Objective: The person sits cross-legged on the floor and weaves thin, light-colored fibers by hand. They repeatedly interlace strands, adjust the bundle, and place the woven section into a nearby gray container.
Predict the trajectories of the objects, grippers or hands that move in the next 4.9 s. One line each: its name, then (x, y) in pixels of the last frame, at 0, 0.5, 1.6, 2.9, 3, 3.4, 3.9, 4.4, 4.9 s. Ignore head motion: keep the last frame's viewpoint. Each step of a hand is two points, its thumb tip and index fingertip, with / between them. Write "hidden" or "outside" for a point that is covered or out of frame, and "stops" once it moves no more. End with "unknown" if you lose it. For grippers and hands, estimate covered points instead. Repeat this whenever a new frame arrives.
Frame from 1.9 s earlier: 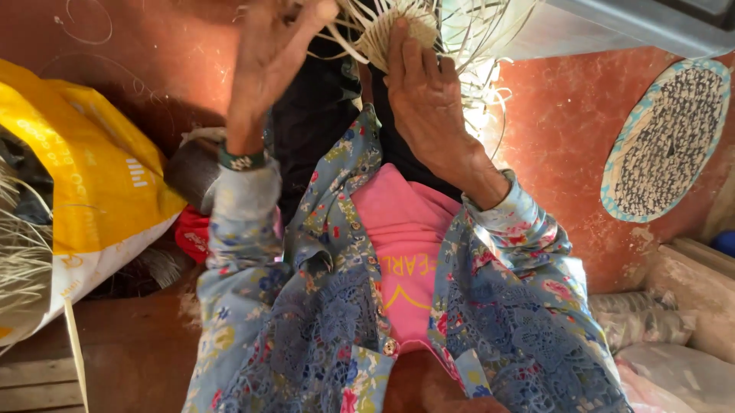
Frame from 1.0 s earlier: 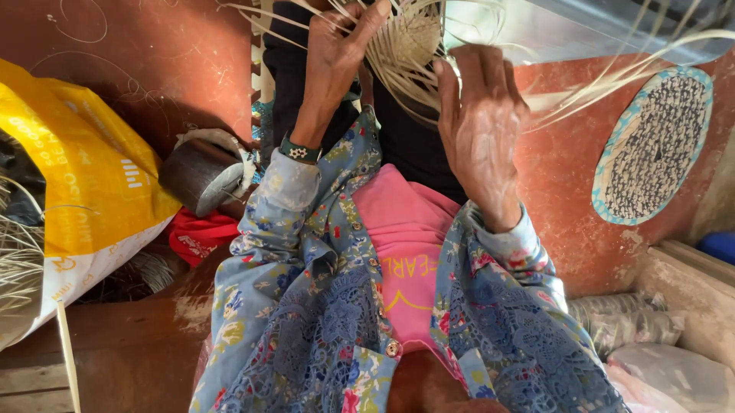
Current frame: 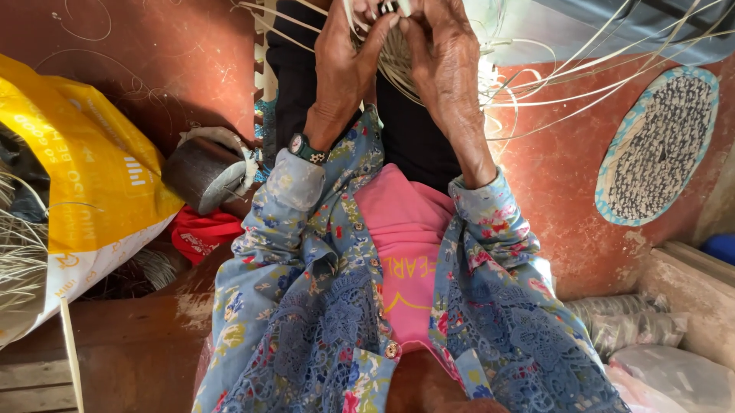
small woven straw piece with long loose fibers: (405, 44) (404, 46) (387, 43) (398, 46) (398, 46) (396, 48) (408, 32) (403, 54) (402, 46)
left hand: (391, 21)/(371, 21) (401, 19)/(364, 23) (259, 20)/(213, 9) (364, 53)/(368, 35) (368, 52)/(369, 40) (371, 52)/(372, 34) (378, 42)/(380, 21) (362, 52)/(354, 69) (375, 40)/(356, 72)
right hand: (408, 24)/(412, 20) (409, 27)/(408, 20) (406, 29)/(377, 10) unknown

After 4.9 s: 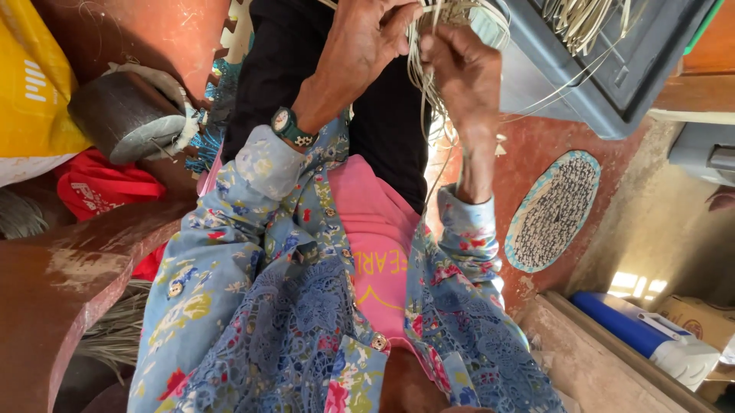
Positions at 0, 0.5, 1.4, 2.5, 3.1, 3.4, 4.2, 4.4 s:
small woven straw piece with long loose fibers: (442, 23) (424, 7) (431, 21) (438, 21) (433, 20) (441, 18) (444, 30) (445, 22)
left hand: (421, 6)/(393, 30) (403, 9)/(394, 18) (405, 9)/(404, 25) (413, 21)/(400, 28) (416, 17)/(405, 27) (407, 20)/(408, 15) (416, 11)/(395, 25) (420, 9)/(400, 29)
right hand: (425, 39)/(419, 39) (409, 27)/(408, 43) (408, 35)/(410, 39) unknown

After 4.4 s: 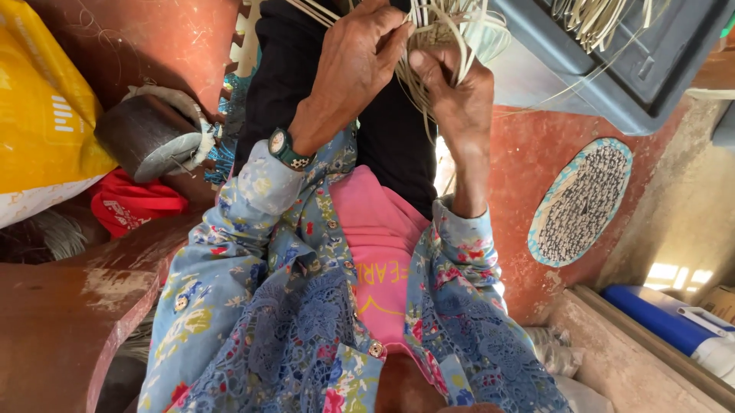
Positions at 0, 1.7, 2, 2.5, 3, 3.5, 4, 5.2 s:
small woven straw piece with long loose fibers: (436, 37) (433, 38) (431, 43) (426, 45) (432, 52) (436, 52) (430, 46) (430, 44)
left hand: (410, 26)/(391, 46) (406, 28)/(399, 40) (409, 42)/(387, 51) (409, 39)/(386, 50) (411, 31)/(378, 50) (415, 32)/(376, 43) (413, 42)/(403, 46) (422, 39)/(428, 18)
right hand: (412, 57)/(425, 74) (413, 58)/(417, 61) (420, 15)/(417, 17) (414, 15)/(422, 1) (432, 39)/(433, 54) (435, 56)/(439, 50) (424, 63)/(447, 40) (441, 52)/(443, 32)

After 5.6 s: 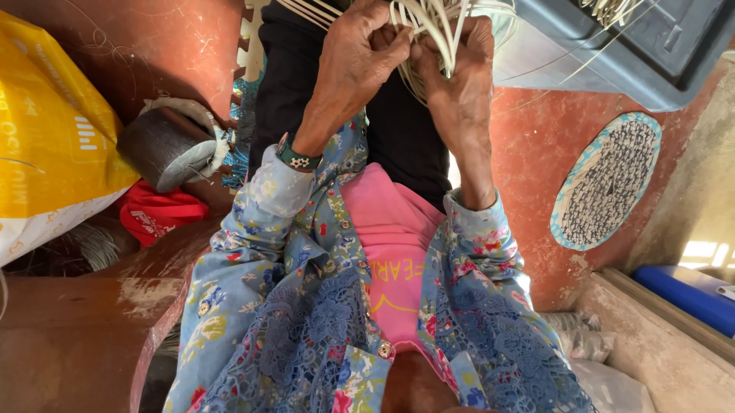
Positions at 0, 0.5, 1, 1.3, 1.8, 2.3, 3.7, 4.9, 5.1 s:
small woven straw piece with long loose fibers: (427, 37) (429, 49) (427, 51) (425, 44) (435, 42) (431, 42) (429, 47) (428, 46) (434, 51)
left hand: (410, 32)/(393, 43) (413, 35)/(387, 49) (412, 30)/(408, 24) (414, 25)/outside (408, 23)/(389, 32) (402, 18)/(377, 35) (415, 30)/outside (405, 19)/(404, 10) (400, 29)/(402, 11)
right hand: (416, 44)/(432, 36) (425, 9)/(434, 1) (417, 24)/(424, 21) (452, 37)/outside (465, 34)/(472, 26) (428, 36)/(417, 48) (413, 19)/outside (413, 50)/(421, 31) (451, 38)/(460, 68)

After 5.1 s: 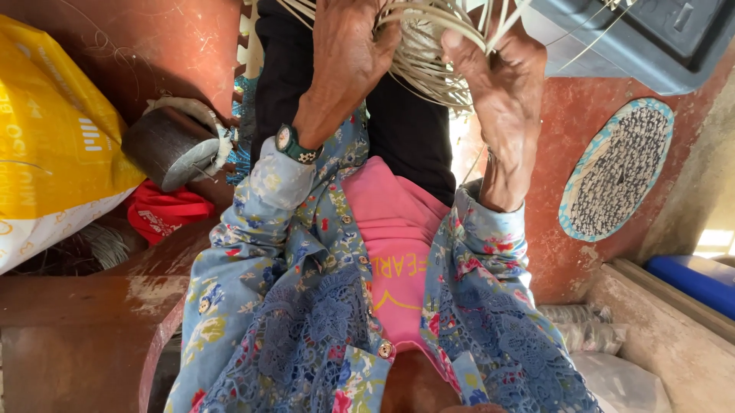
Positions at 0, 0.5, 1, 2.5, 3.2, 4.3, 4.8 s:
small woven straw piece with long loose fibers: (427, 44) (430, 44) (426, 42) (415, 35) (421, 46) (425, 52) (420, 46)
left hand: (394, 21)/(394, 3) (400, 19)/outside (404, 25)/(400, 5) (406, 22)/outside (399, 22)/(397, 11) (393, 31)/(390, 39) (398, 24)/outside
right hand: (442, 31)/(453, 61) (415, 47)/(417, 71) (409, 47)/(407, 41) unknown

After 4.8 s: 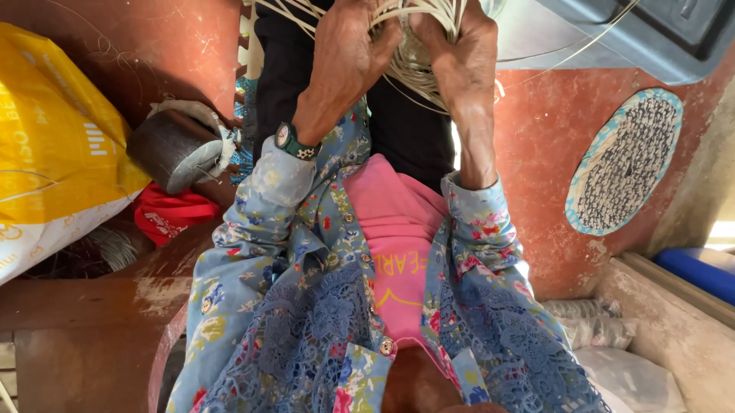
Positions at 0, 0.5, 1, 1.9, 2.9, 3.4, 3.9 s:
left hand: (393, 22)/outside (396, 24)/outside (397, 22)/(386, 28) (405, 16)/outside (408, 16)/outside (408, 21)/outside (409, 19)/outside
right hand: (414, 15)/(420, 12) (406, 16)/(410, 10) (403, 33)/(410, 14) (448, 48)/(422, 29) (446, 23)/(454, 11) (437, 8)/(446, 12) outside

